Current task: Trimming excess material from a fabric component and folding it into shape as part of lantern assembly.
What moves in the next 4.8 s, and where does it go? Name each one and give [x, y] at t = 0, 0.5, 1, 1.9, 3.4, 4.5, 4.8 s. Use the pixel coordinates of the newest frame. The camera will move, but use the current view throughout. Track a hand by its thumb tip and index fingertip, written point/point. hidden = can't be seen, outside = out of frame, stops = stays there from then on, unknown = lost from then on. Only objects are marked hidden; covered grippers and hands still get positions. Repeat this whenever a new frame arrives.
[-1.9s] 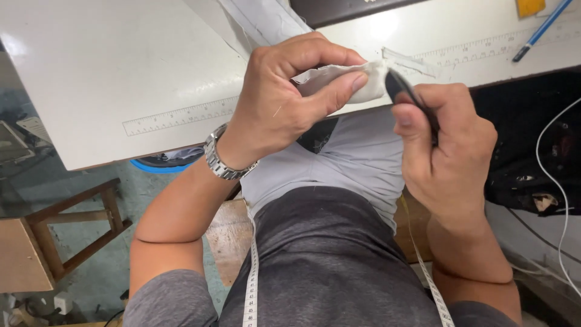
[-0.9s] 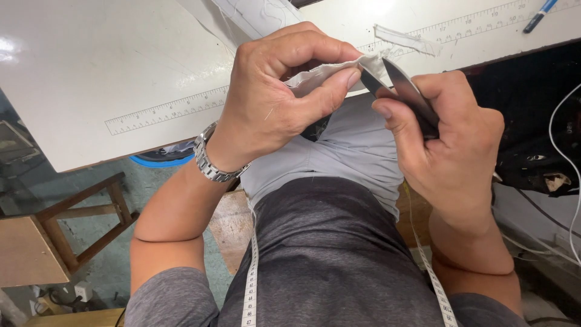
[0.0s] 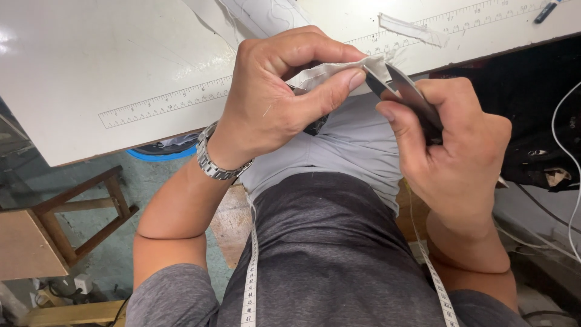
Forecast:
white fabric strip: [320, 74] [322, 77] [320, 76] [321, 80] [317, 84] [307, 81] [307, 85]
black metal thread snips: [413, 102] [416, 98] [410, 100] [411, 108] [407, 110] [399, 107] [398, 106]
left hand: [361, 75]/[361, 64] [362, 75]/[362, 64] [360, 74]/[362, 62] [361, 81]/[361, 72] [358, 83]/[359, 74] [349, 83]/[348, 77] [349, 86]/[349, 75]
right hand: [385, 98]/[405, 97] [389, 97]/[406, 96] [385, 100]/[406, 100] [388, 105]/[404, 108] [384, 107]/[401, 110] [379, 106]/[395, 110] [376, 107]/[391, 105]

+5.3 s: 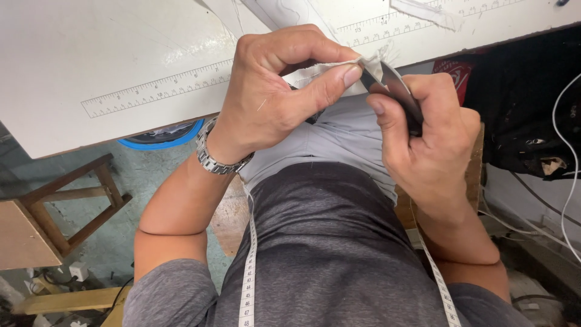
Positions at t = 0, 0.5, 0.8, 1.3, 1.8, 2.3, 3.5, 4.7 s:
white fabric strip: [310, 74] [298, 70] [301, 40] [303, 40] [311, 41] [325, 49] [314, 42] [307, 41]
black metal thread snips: [399, 94] [481, 76] [421, 93] [397, 91] [394, 92] [407, 82] [403, 92] [406, 102]
left hand: [356, 71]/[355, 68] [342, 66]/[344, 54] [346, 103]/[330, 78] [344, 108]/[329, 82] [350, 117]/[334, 81] [355, 112]/[332, 82] [349, 109]/[334, 80] [330, 91]/[325, 85]
right hand: [378, 95]/[390, 94] [455, 74]/[464, 77] [406, 96]/[406, 84] [377, 91]/[398, 75] [378, 92]/[397, 78] [387, 87]/[409, 70] [385, 98]/[404, 79] [384, 107]/[406, 94]

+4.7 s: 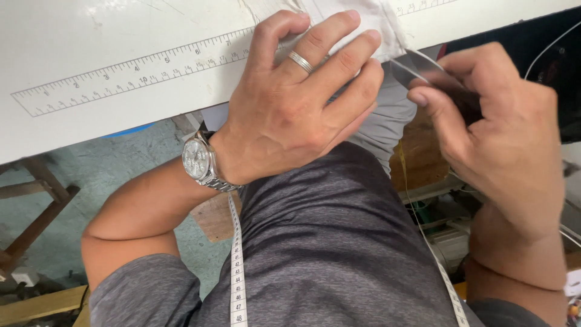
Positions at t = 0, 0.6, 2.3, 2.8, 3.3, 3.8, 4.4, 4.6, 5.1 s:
white fabric strip: [350, 7] [374, 10] [337, 18] [339, 16] [350, 7] [310, 60] [298, 77] [293, 80] [297, 86]
black metal thread snips: [443, 84] [415, 73] hidden hidden hidden hidden hidden hidden hidden
left hand: [377, 76]/[369, 69] [380, 51]/[367, 58] [354, 60]/[352, 57] [351, 49]/[349, 63] [351, 49]/[363, 51] [356, 127]/[358, 109] [348, 119]/[348, 113] [341, 120]/[342, 112] [345, 121]/[336, 120]
right hand: [416, 89]/[445, 74] [401, 83]/[429, 99] outside/[429, 1] outside [435, 1]/[442, 10] [364, 76]/[364, 76] [362, 100]/[369, 101] [358, 98]/[360, 103] [360, 102]/[367, 114]

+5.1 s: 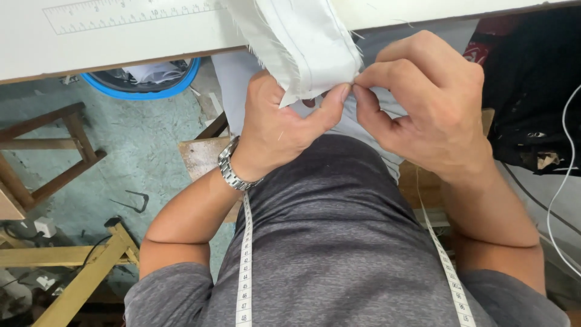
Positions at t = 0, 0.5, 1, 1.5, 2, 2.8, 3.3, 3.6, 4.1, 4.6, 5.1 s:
white fabric strip: [301, 47] [308, 55] [308, 40] outside outside outside outside outside outside outside outside
left hand: [344, 91]/[337, 90] [348, 101]/[340, 100] [338, 98]/[337, 96] outside outside outside outside outside outside [455, 2]/outside outside
right hand: [363, 74]/[366, 85] [359, 105]/[387, 99] [395, 72]/[413, 56] outside outside outside outside outside outside outside outside

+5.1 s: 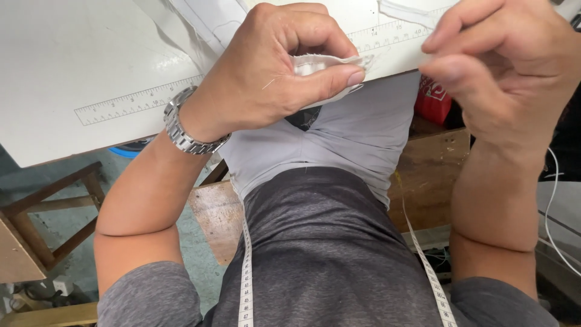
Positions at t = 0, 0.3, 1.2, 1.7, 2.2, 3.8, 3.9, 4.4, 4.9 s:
white fabric strip: [313, 64] [315, 69] [306, 73] [318, 82] [315, 82] [288, 62] [287, 65] [291, 73] [293, 76]
black metal thread snips: hidden hidden hidden hidden hidden hidden [431, 22] [400, 86] [399, 88]
left hand: [364, 72]/[355, 71] [364, 78]/[353, 81] [342, 74]/[348, 84] [344, 86]/[342, 90] [341, 81]/[333, 92] [328, 53]/[329, 52] [330, 56]/[331, 55] [336, 65]/[338, 55] [337, 67]/[340, 58]
right hand: [443, 50]/[431, 60] [390, 56]/[403, 41] [363, 61]/[388, 95] [366, 81]/[364, 89] [368, 65]/[383, 77] outside [425, 48]/[442, 11] [364, 96]/[396, 90] [363, 99]/[395, 93]

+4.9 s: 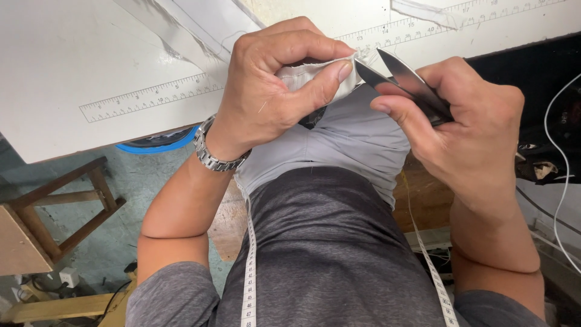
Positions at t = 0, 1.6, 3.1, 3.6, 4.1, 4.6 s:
right hand: [372, 99]/[405, 93] [533, 4]/[504, 33] [387, 85]/[402, 65] [384, 83]/[403, 67] stops

